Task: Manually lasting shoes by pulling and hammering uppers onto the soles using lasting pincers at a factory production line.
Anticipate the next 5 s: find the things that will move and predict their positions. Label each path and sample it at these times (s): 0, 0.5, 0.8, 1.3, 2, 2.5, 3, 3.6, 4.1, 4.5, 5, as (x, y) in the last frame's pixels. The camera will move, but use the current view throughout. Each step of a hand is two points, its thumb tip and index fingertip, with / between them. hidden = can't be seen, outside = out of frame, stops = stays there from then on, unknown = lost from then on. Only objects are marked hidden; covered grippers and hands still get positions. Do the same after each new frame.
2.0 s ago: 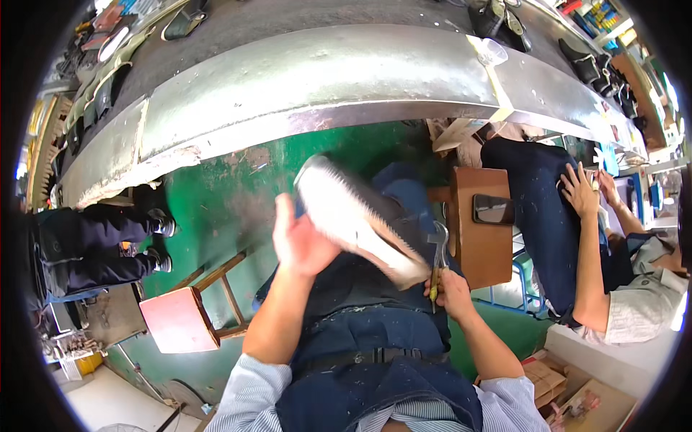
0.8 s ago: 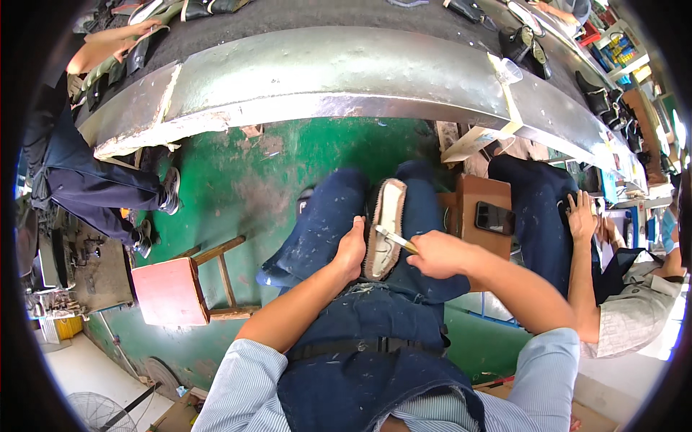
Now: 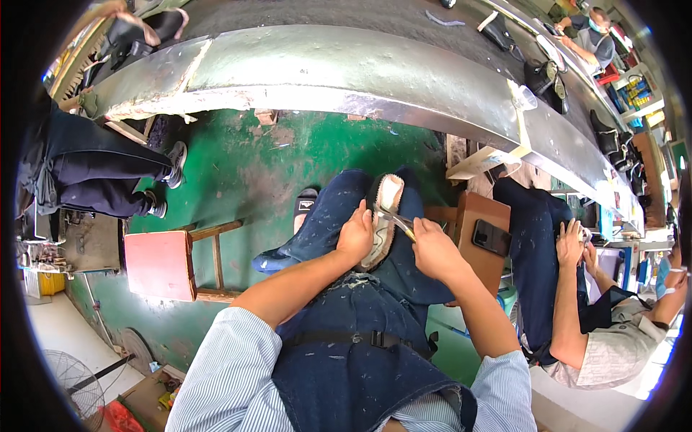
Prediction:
black ankle boot on a last: (381, 221) (381, 220) (383, 222) (387, 225) (393, 224) (382, 241) (339, 239) (303, 41) outside (489, 29) (489, 29)
metal lasting pincers: (398, 224) (421, 224) (405, 198) (403, 231) (446, 213) (422, 227) (392, 237) (415, 241) (412, 220) (405, 216) (408, 213)
left hand: (368, 212)/(362, 200) (379, 221)/(383, 198) (385, 230)/(392, 205) (377, 241)/(362, 211) (385, 248)/(366, 198) (365, 281)/(357, 211) (343, 256)/(337, 232) (220, 81)/(253, 66) (451, 3)/outside (402, 16)/outside outside
right hand: (414, 239)/(415, 223) (427, 248)/(430, 251) (412, 214)/(420, 219) (408, 248)/(416, 252) (439, 220)/(424, 224) (406, 248)/(406, 236) (382, 260)/(382, 247) (408, 248)/(404, 251) (407, 225)/(401, 230) (411, 199)/(400, 204) (412, 192)/(403, 194)

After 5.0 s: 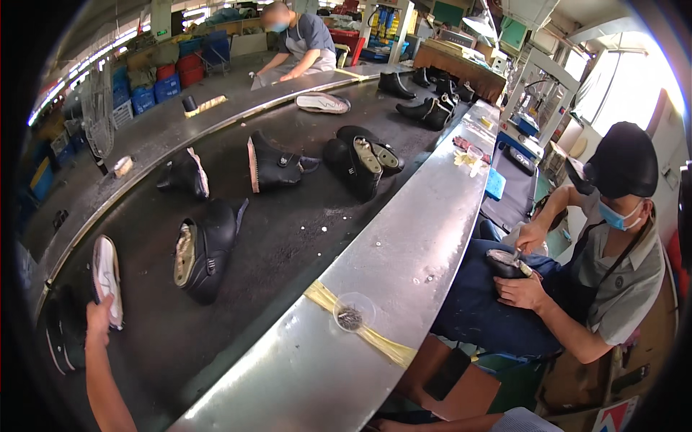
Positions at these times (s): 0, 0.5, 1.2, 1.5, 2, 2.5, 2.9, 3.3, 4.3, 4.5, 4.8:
black ankle boot on a last: (106, 281) outside outside outside outside outside outside outside outside outside outside
left hand: (107, 296)/(104, 301) outside outside outside outside outside outside outside outside outside outside

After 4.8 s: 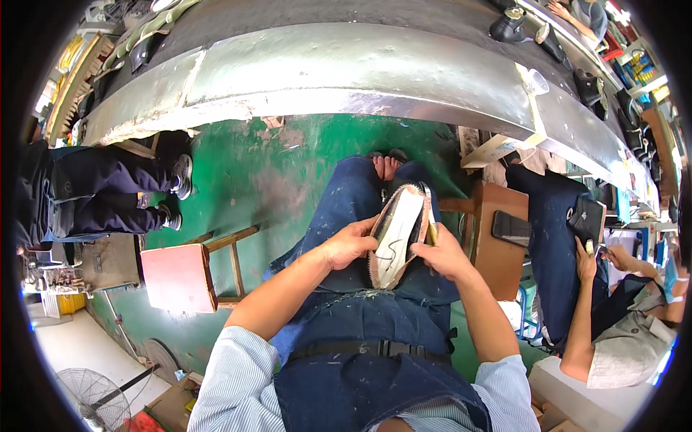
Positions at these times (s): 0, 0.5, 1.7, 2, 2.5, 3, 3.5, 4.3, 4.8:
black ankle boot on a last: (397, 235) (405, 230) (418, 221) (413, 236) (408, 231) (408, 230) (407, 230) (407, 235) (385, 230)
metal lasting pincers: (430, 218) (416, 253) (440, 232) (421, 240) (416, 248) (436, 258) (432, 235) (421, 248) (425, 261)
left hand: (380, 247)/(392, 224) (396, 266)/(379, 219) (418, 259)/(390, 209) (408, 264)/(384, 225) (378, 213)/(393, 219) (388, 217)/(385, 205) (400, 234)/(403, 205) (385, 261)/(376, 236) (359, 235)/(361, 209)
right hand: (416, 243)/(420, 234) (442, 264)/(436, 239) (448, 256)/(462, 262) (438, 257)/(455, 255) (423, 266)/(428, 261) (445, 290)/(442, 271) (439, 254)/(440, 245) (427, 266)/(429, 265) (421, 286)/(422, 282)

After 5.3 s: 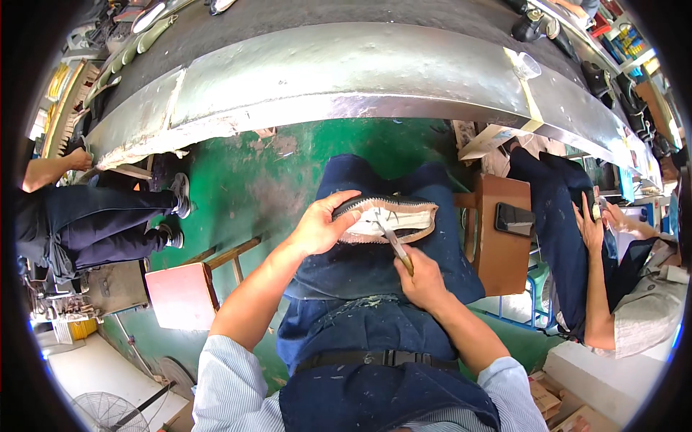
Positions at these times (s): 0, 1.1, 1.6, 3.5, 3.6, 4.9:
black ankle boot on a last: (384, 219) (391, 219) (391, 220) (412, 232) (413, 232) (418, 228)
metal lasting pincers: (395, 244) (394, 253) (393, 233) (438, 249) (441, 243) (436, 209)
left hand: (358, 218)/(359, 198) (376, 221)/(357, 227) (369, 234)/(355, 226) (411, 238)/(388, 199) (411, 239)/(389, 200) (415, 235)/(425, 208)
right hand: (394, 269)/(396, 261) (409, 276)/(411, 266) (405, 255)/(405, 248) (450, 273)/(450, 250) (456, 265)/(458, 239) (453, 223)/(451, 237)

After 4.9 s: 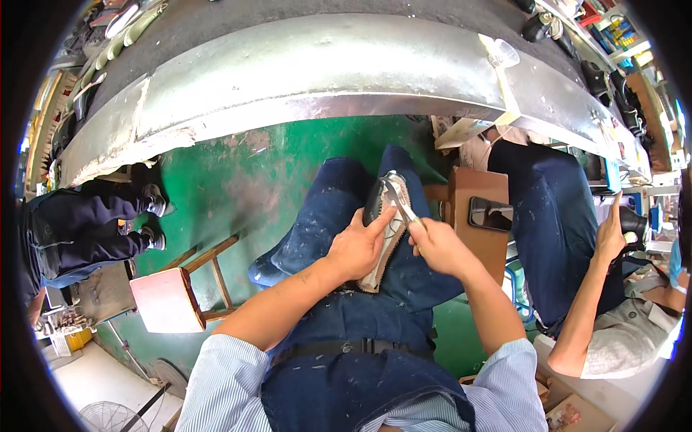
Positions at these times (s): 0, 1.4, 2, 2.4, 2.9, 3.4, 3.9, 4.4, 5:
black ankle boot on a last: (384, 227) (387, 236) (350, 223) (357, 247) (349, 248) (352, 245) (367, 231) (374, 227) (358, 238)
metal lasting pincers: (401, 207) (404, 258) (411, 274) hidden hidden hidden (412, 304) (412, 304) hidden
left hand: (381, 234)/(391, 206) (381, 263)/(361, 210) (341, 199)/(365, 200) (345, 212)/(375, 221) (338, 213)/(368, 222) (350, 217)/(349, 189) (395, 174)/(388, 197) (373, 203)/(381, 173) (371, 238)/(342, 189)
right hand: (419, 223)/(419, 235) (410, 257)/(412, 256) (420, 285)/(426, 277) (385, 232)/(386, 210) (382, 227)/(378, 208) (374, 241)/(377, 209) (362, 252)/(388, 202) (379, 256)/(387, 200) (357, 268)/(370, 216)

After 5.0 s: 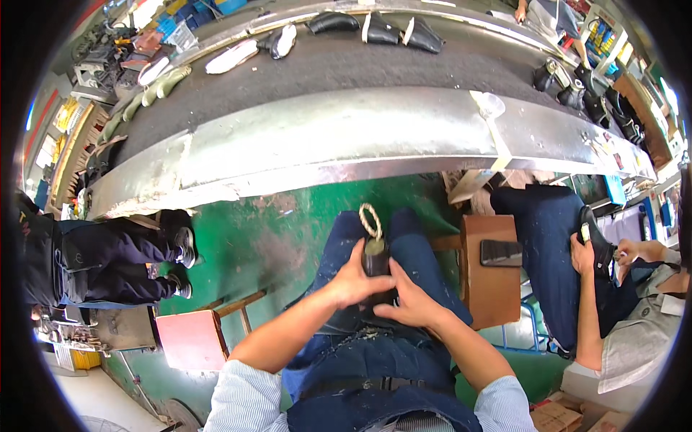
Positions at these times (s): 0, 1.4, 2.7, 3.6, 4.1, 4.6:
black ankle boot on a last: (376, 272) (334, 53) stops
metal lasting pincers: hidden (411, 292) (428, 311) (440, 296) (474, 337) (469, 260)
left hand: (388, 280)/(361, 241) (281, 113)/(265, 100) (273, 300)/(269, 313) (272, 298)/(264, 307) (279, 307)/(269, 305) (273, 280)/(265, 280)
right hand: (377, 308)/(387, 262) (415, 333)/(428, 313) (426, 328)/(434, 314) (428, 297)/(436, 288) (467, 327)/(470, 314) (475, 278)/(484, 259)

